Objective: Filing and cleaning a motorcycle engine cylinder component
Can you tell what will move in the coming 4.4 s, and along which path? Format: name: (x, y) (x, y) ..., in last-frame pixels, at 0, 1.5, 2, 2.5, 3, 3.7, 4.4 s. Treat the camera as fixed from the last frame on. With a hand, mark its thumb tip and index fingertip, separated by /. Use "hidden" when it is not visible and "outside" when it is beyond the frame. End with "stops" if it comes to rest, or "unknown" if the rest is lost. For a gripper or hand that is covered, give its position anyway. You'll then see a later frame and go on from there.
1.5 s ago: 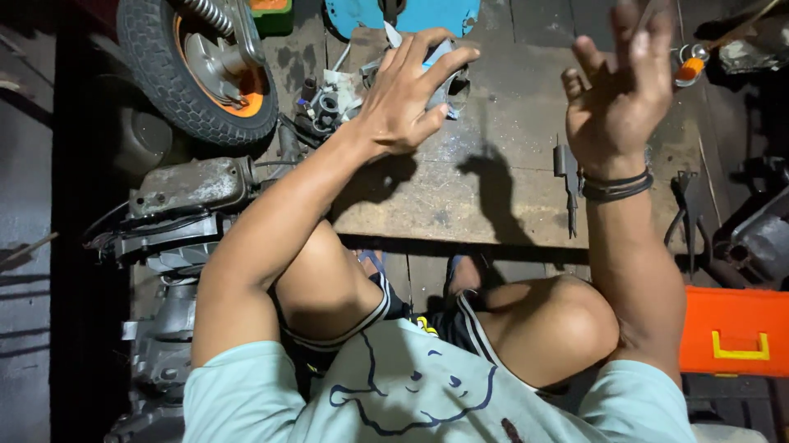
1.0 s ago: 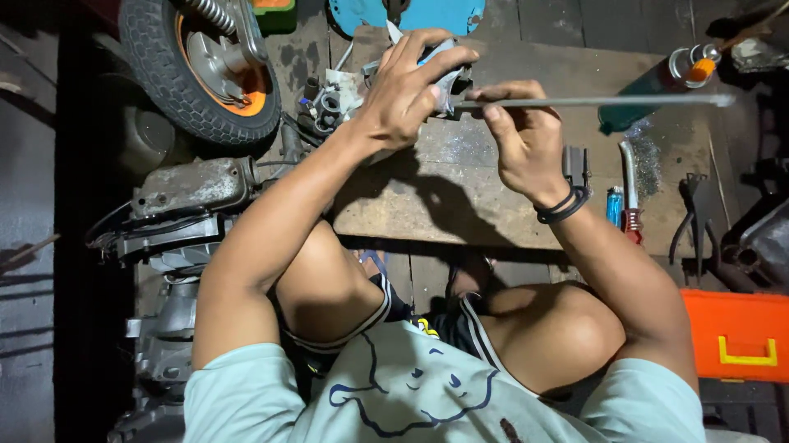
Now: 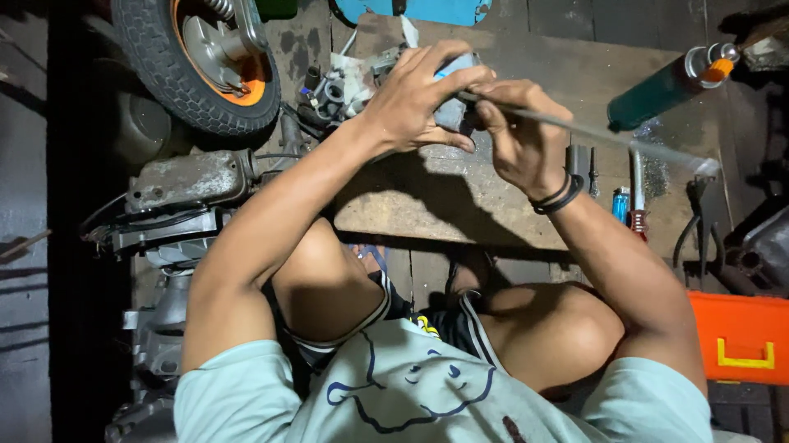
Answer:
long thin metal file: (588, 130) (603, 125) (606, 118) (614, 94) (612, 100) (612, 97) (608, 65)
left hand: (475, 154)/(486, 69) (469, 135)/(481, 60) stops

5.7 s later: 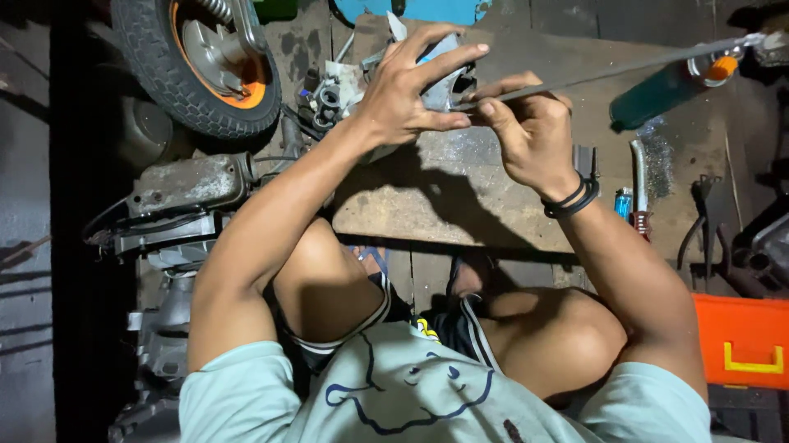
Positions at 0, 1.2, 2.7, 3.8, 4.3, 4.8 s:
long thin metal file: (605, 73) (605, 68) (605, 86) (601, 87) (601, 89) (599, 103)
left hand: (470, 123)/(477, 49) (463, 127)/(475, 45) (459, 124)/(476, 38) (460, 120)/(477, 39) (459, 121)/(477, 39) (466, 117)/(477, 29)

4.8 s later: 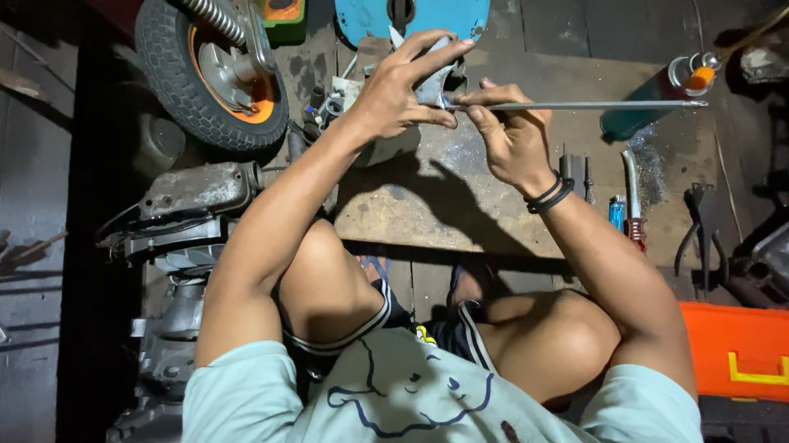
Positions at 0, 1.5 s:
long thin metal file: (577, 106) (501, 128)
left hand: (458, 124)/(465, 44) (460, 109)/(438, 36)
right hand: (473, 103)/(466, 102) (526, 92)/(507, 91)

